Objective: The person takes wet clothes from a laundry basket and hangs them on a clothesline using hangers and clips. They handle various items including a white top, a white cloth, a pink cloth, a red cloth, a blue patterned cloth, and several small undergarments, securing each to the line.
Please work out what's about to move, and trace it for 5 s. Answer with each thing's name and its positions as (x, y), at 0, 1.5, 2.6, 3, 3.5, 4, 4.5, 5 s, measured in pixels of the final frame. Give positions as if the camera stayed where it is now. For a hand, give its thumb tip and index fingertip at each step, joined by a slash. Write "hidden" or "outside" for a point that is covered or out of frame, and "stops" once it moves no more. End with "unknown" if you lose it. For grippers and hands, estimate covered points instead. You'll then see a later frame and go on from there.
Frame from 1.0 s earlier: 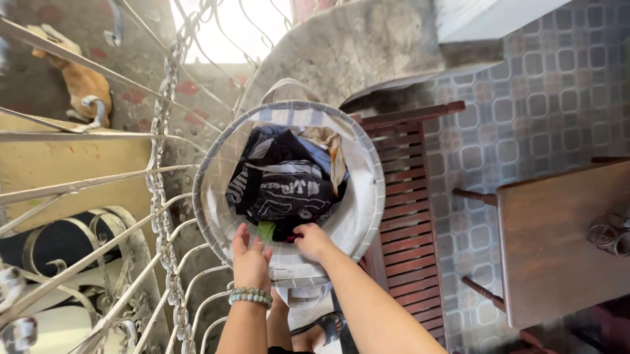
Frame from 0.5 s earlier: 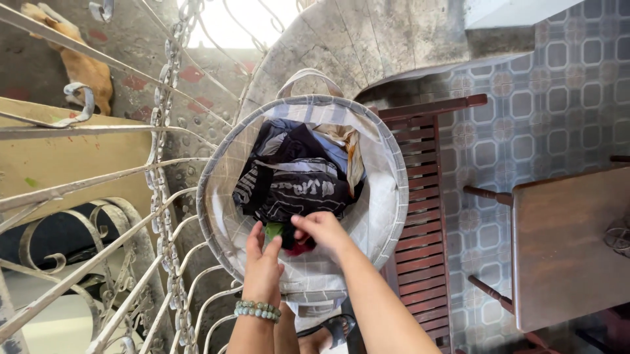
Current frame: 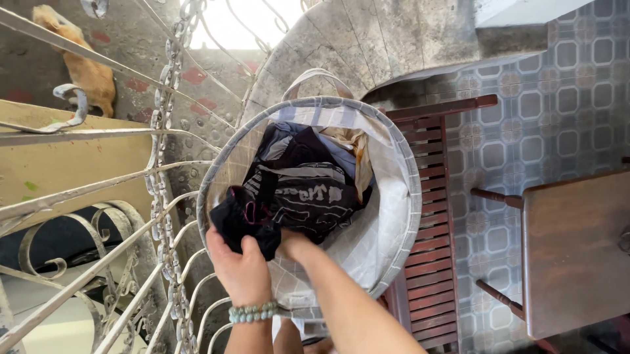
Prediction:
black underwear with pink lace trim: (242, 221) outside hidden hidden hidden hidden hidden hidden
left hand: (245, 242)/(225, 222) outside unknown
right hand: (270, 244)/(277, 241) outside unknown

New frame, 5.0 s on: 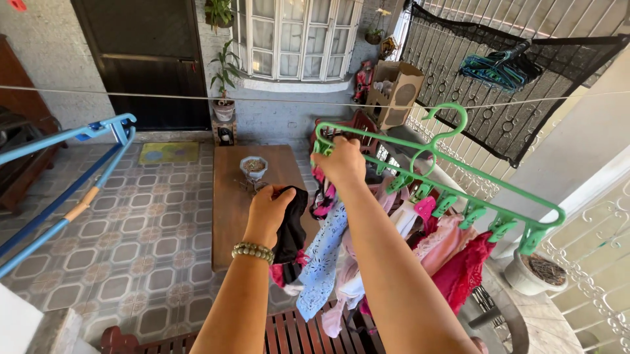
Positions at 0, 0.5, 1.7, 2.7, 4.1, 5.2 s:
black underwear with pink lace trim: (289, 232) (296, 233) (285, 231) (328, 186) stops
small lime green garment: (339, 187) (336, 207) (342, 212) (373, 245) (453, 305) (471, 305)
green plastic clip hanger: (423, 173) (412, 168) (411, 161) (393, 160) (393, 160) (409, 161)
left hand: (295, 190)/(290, 192) (294, 192)/(295, 193) (286, 188)/(288, 187) (395, 224)/(378, 219) (462, 290)/(453, 276) (475, 264)/(468, 258)
right hand: (314, 158)/(339, 144) (302, 174)/(314, 165) (304, 187)/(308, 173) (471, 226)/(473, 237) (468, 277)/(466, 275) (493, 252)/(502, 233)

